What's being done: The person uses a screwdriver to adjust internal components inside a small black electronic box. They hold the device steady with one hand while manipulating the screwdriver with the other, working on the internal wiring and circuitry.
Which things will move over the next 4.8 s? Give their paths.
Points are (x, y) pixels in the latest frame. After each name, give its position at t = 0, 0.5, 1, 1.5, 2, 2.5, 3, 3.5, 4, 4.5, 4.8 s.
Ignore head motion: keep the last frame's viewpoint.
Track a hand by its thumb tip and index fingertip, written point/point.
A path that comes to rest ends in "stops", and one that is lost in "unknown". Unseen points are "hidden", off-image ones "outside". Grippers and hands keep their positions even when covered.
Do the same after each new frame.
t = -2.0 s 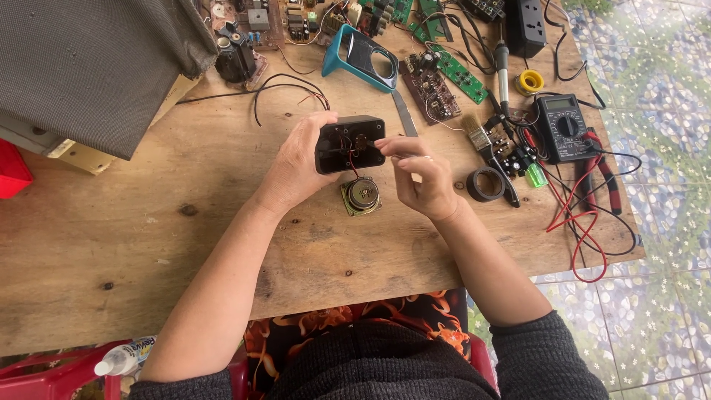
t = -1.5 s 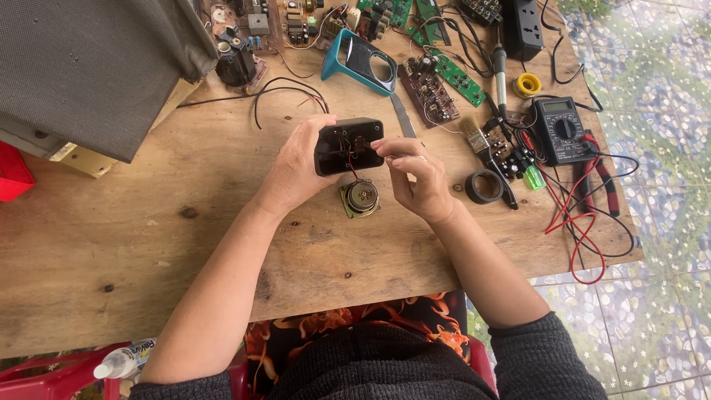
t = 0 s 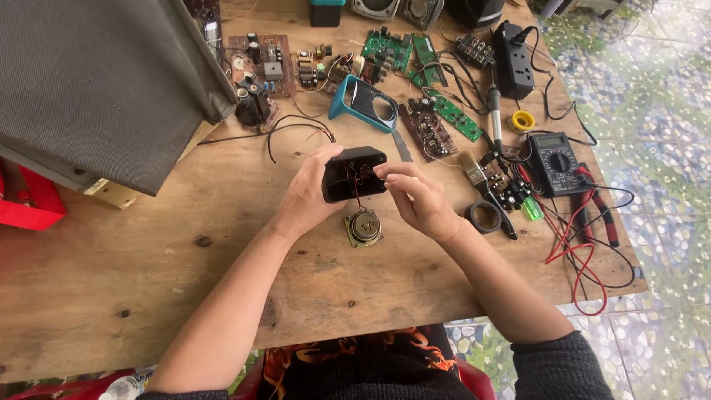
right hand: (386, 182)/(388, 178) (392, 179)/(397, 173) (389, 183)/(394, 179) (389, 187)/(391, 188) (390, 181)/(398, 180) (398, 175)/(408, 172) (394, 176)/(404, 171) (382, 182)/(394, 161) (386, 188)/(399, 178) (385, 189)/(395, 181) (385, 186)/(394, 181)

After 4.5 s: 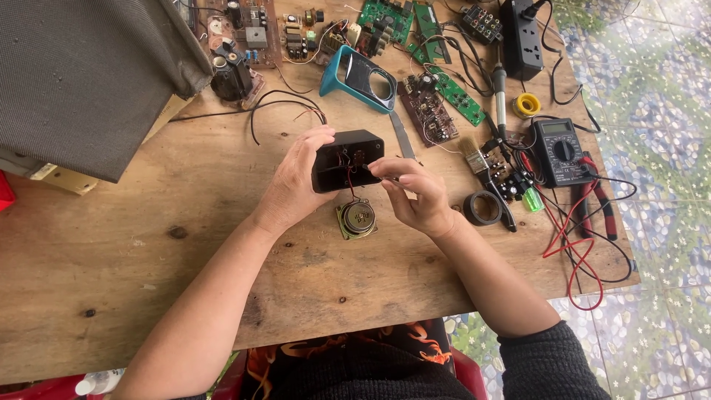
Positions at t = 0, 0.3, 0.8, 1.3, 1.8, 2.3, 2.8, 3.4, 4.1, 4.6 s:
right hand: (385, 183)/(398, 176) (385, 180)/(397, 176) (380, 185)/(395, 180) (385, 178)/(398, 172) (384, 182)/(397, 174) (387, 176)/(403, 167) (386, 179)/(398, 174) (393, 173)/(407, 168) (397, 176)/(416, 172) (390, 177)/(407, 171)

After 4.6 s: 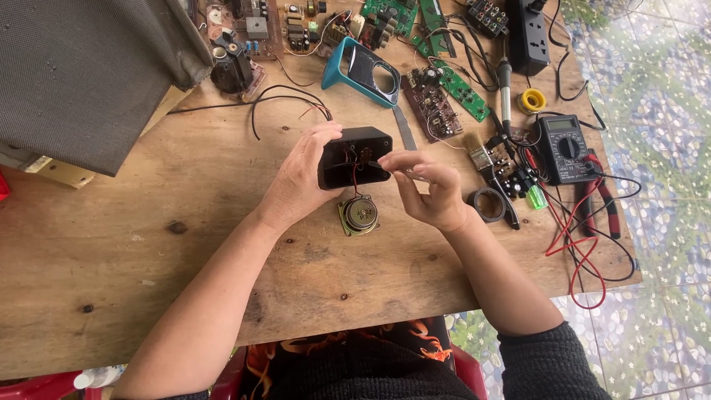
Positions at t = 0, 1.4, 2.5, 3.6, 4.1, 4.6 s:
right hand: (395, 173)/(413, 167) (399, 172)/(419, 167) (397, 171)/(418, 163) (392, 179)/(403, 178) (393, 175)/(406, 177) (398, 182)/(410, 178)

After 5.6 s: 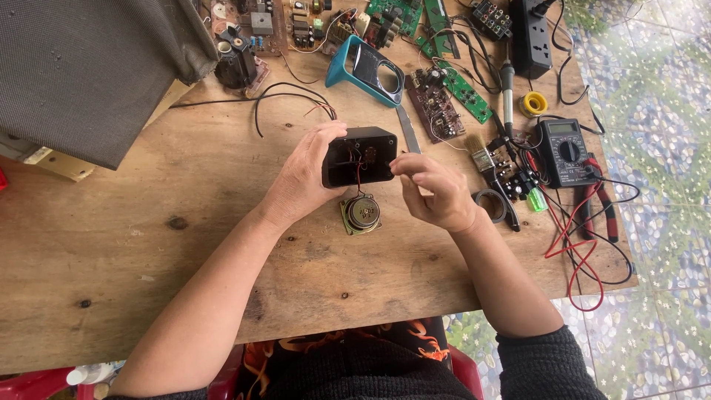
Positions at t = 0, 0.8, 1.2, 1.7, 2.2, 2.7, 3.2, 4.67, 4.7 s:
clear-handled screwdriver: (408, 177) (407, 177) (404, 179) (407, 175) (406, 176) (412, 173) (413, 174) (442, 164) (443, 163)
right hand: (405, 176)/(414, 177) (398, 179)/(412, 177) (396, 181)/(408, 180) (400, 177)/(415, 175) (399, 178)/(413, 176) (408, 174)/(423, 171) (406, 174)/(424, 170) (433, 166)/(465, 160) (433, 167)/(465, 161)

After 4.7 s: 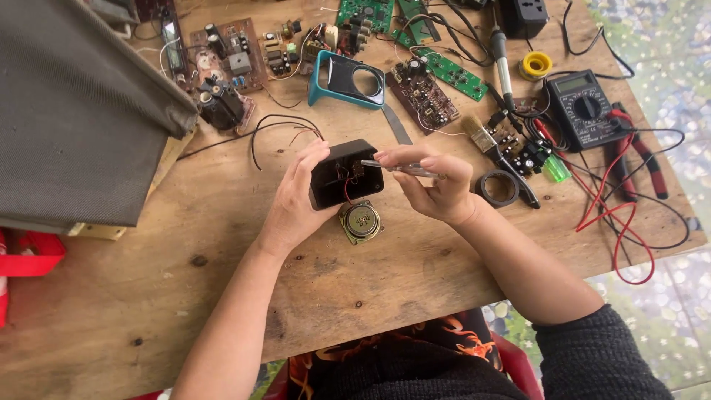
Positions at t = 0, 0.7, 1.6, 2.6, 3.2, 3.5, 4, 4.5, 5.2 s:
clear-handled screwdriver: (404, 168) (392, 172) (393, 166) (423, 140) (396, 177) (391, 176) (389, 173) (388, 171) (394, 174)
left hand: (343, 200)/(329, 150) (353, 194)/(339, 160) (353, 193)/(335, 148) (344, 193)/(325, 143) (341, 198)/(317, 141) stops
right hand: (398, 173)/(424, 163) (388, 174)/(400, 174) (388, 172)/(395, 165) (443, 126)/(421, 133) (386, 181)/(382, 171) (380, 183)/(376, 166) (379, 180)/(374, 168) (368, 172)/(362, 163) (384, 177)/(377, 167)

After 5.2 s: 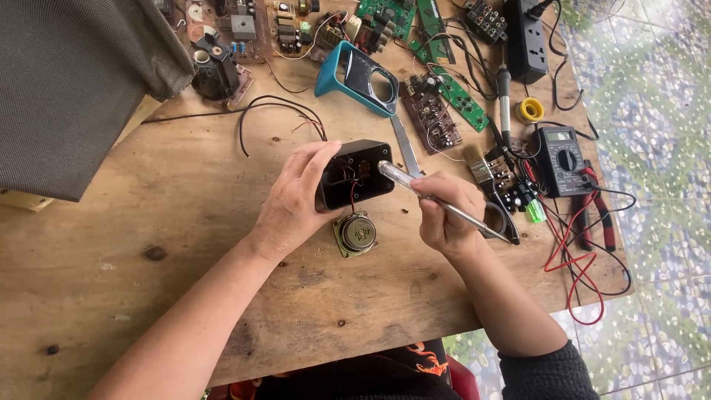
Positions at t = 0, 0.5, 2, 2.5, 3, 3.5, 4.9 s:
clear-handled screwdriver: (429, 196) (412, 198) (418, 197) (405, 197) (412, 186) (436, 190) (397, 185)
right hand: (420, 198)/(408, 183) (401, 199)/(387, 184) (408, 201)/(395, 187) (387, 193)/(375, 184) (397, 178)/(388, 175) (426, 191)/(413, 180) (382, 182)/(381, 181)

